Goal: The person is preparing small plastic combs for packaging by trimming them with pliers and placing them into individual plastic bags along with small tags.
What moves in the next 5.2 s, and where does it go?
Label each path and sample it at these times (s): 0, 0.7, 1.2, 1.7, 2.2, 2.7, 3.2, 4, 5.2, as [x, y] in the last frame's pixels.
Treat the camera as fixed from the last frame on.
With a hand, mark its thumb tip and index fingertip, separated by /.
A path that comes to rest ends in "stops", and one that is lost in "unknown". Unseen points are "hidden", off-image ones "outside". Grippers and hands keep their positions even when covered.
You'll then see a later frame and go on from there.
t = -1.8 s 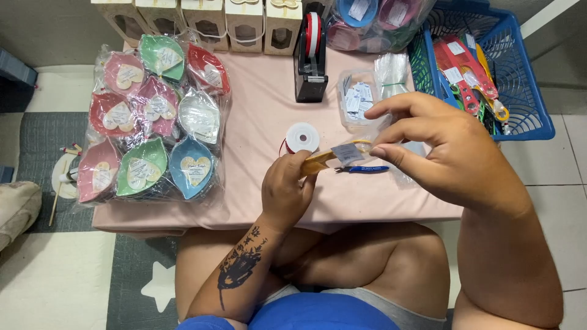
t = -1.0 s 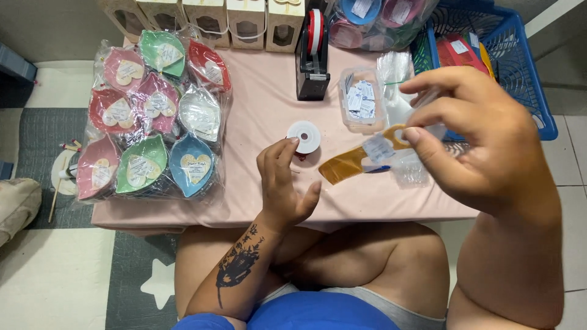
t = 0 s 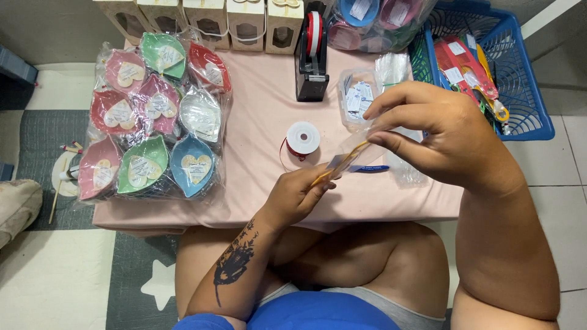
yellow comb in clear plastic bag: [341, 162] [329, 150] [336, 156] [352, 147] [347, 147] [341, 150] [333, 149] [332, 151] [369, 190]
left hand: [328, 184]/[334, 170] [320, 173]/[312, 150] [316, 175]/[322, 167] [307, 175]/[292, 141] [308, 173]/[303, 145] [322, 179]/[305, 146] [313, 176]/[306, 148] [315, 180]/[312, 155] [399, 197]/[394, 194]
right hand: [375, 137]/[375, 132] [357, 129]/[359, 129] [374, 138]/[367, 136] [390, 128]/[390, 121] [372, 122]/[373, 119] [379, 135]/[381, 131] [365, 139]/[369, 136] [371, 143]/[365, 137] [396, 159]/[385, 150]

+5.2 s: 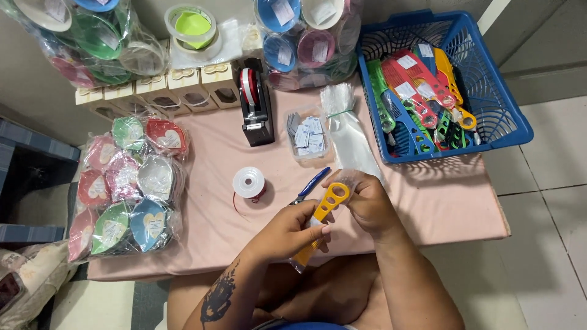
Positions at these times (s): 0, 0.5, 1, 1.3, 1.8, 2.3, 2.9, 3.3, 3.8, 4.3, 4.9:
yellow comb in clear plastic bag: [317, 223] [301, 226] [295, 228] [286, 220] [297, 201] [257, 219] [281, 207] [256, 229] [253, 232] stops
blue-handled cutting pliers: [311, 186] [311, 186] [311, 186] [311, 186] [311, 186] [311, 186] [311, 186] [311, 186] [307, 194] [304, 189] [300, 177]
left hand: [329, 230]/[330, 227] [313, 222]/[318, 221] [318, 216]/[315, 218] [308, 216]/[304, 220] [303, 207]/[296, 209] [290, 212]/[292, 203] [286, 211]/[281, 205] [236, 208]/[245, 201] [228, 212]/[235, 214] [247, 203]/[248, 185] [238, 198]/[240, 187]
right hand: [337, 189]/[328, 181] [329, 187]/[327, 183] [323, 190]/[318, 183] [323, 190]/[320, 187] [311, 197]/[304, 190] [299, 205]/[295, 201] [305, 201]/[299, 197] [300, 212]/[295, 208] [332, 207]/[307, 181] [325, 205]/[309, 177] [322, 194]/[300, 161]

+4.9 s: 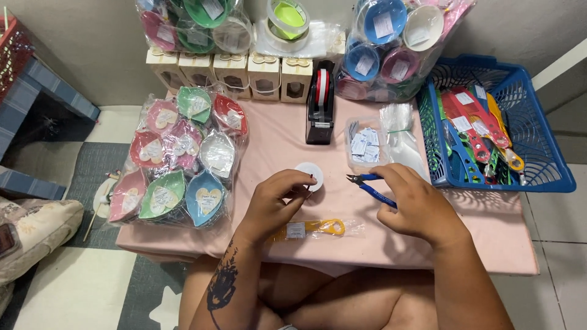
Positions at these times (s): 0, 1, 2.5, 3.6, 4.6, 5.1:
blue-handled cutting pliers: [370, 185] [339, 192] [340, 189] [339, 191] [338, 195] [336, 196]
short red twist tie: [310, 179] [315, 187] [313, 192] [314, 194] [310, 195] [309, 196]
right hand: [390, 206]/[372, 170] [340, 203]/[335, 182] [341, 193]/[340, 179] [342, 189]/[351, 183] [340, 196]/[354, 186] [338, 195]/[353, 188]

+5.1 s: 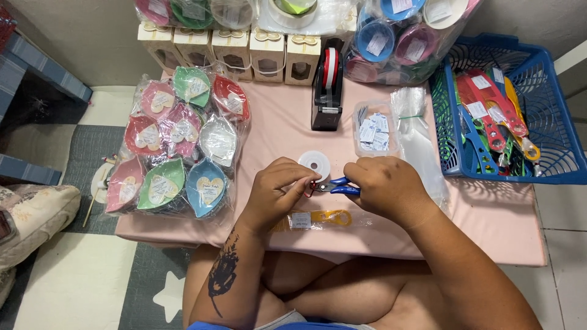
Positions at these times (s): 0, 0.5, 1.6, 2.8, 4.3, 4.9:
blue-handled cutting pliers: [339, 186] [340, 187] [337, 191] [336, 190] [338, 192] [329, 193]
short red twist tie: [311, 187] [313, 190] [310, 195] [310, 190] [327, 172] [322, 168]
left hand: [309, 178]/[317, 179] [313, 184]/[320, 185] [315, 189]/[313, 188] [312, 184]/[309, 186] [342, 195]/[347, 187] [325, 190]/[340, 192]
right hand: [342, 186]/[358, 178] [343, 183]/[355, 177] [345, 185]/[352, 180] [345, 179]/[356, 180] [335, 202]/[343, 194] [327, 208]/[342, 196]

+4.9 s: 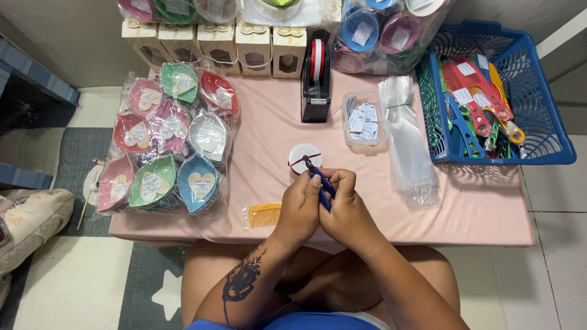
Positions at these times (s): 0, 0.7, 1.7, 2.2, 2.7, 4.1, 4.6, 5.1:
yellow comb in clear plastic bag: [273, 215] [273, 215] [273, 215] [273, 215] [269, 214] [341, 176] [340, 173] [338, 202]
blue-handled cutting pliers: [320, 181] [312, 180] [314, 185] [357, 186] [353, 174] stops
short red twist tie: [313, 157] [320, 167] [333, 174] [390, 171] [378, 188] hidden hidden [376, 185]
left hand: [316, 177]/[331, 180] [319, 178]/[324, 182] [329, 183]/[323, 192] [349, 199]/[348, 182] [347, 209]/[350, 188] [306, 183]/[305, 173] [303, 177]/[294, 162] [364, 215]/[360, 195]
right hand: [320, 196]/[333, 184] [337, 204]/[331, 179] [339, 170]/[334, 173] [390, 172]/[389, 170] [380, 189]/[378, 186] [405, 180]/[405, 171] [409, 174]/[409, 170] [376, 198]/[374, 190]

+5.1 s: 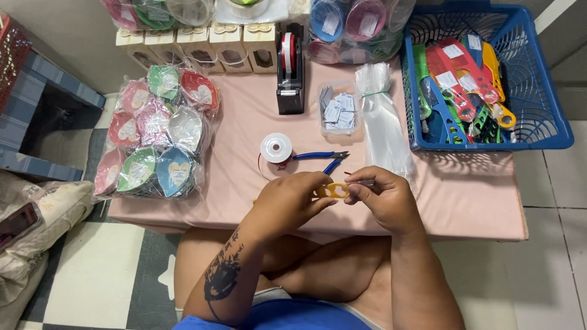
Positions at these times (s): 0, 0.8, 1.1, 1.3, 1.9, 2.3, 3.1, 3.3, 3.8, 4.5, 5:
yellow comb in clear plastic bag: [323, 192] [321, 191] [325, 192] [325, 194] [323, 197] [323, 206] [315, 210] [319, 204] [320, 196] [319, 195] [292, 202]
left hand: [329, 202]/[327, 183] [340, 202]/[338, 188] [342, 201]/[338, 192] [337, 202]/[334, 200] [333, 205]/[334, 196] [333, 203]/[331, 209] [332, 213]/[329, 203] [332, 210]/[331, 201] [331, 206]/[330, 196] [333, 203]/[334, 189] [334, 209]/[335, 189]
right hand: [349, 186]/[348, 179] [345, 194]/[344, 186] [349, 190]/[347, 183] [351, 191]/[345, 186] [345, 196]/[338, 193] [345, 204]/[338, 206] [344, 211]/[339, 208] [344, 207]/[340, 204] [341, 199]/[345, 198] [343, 198]/[347, 177] [345, 201]/[340, 193]

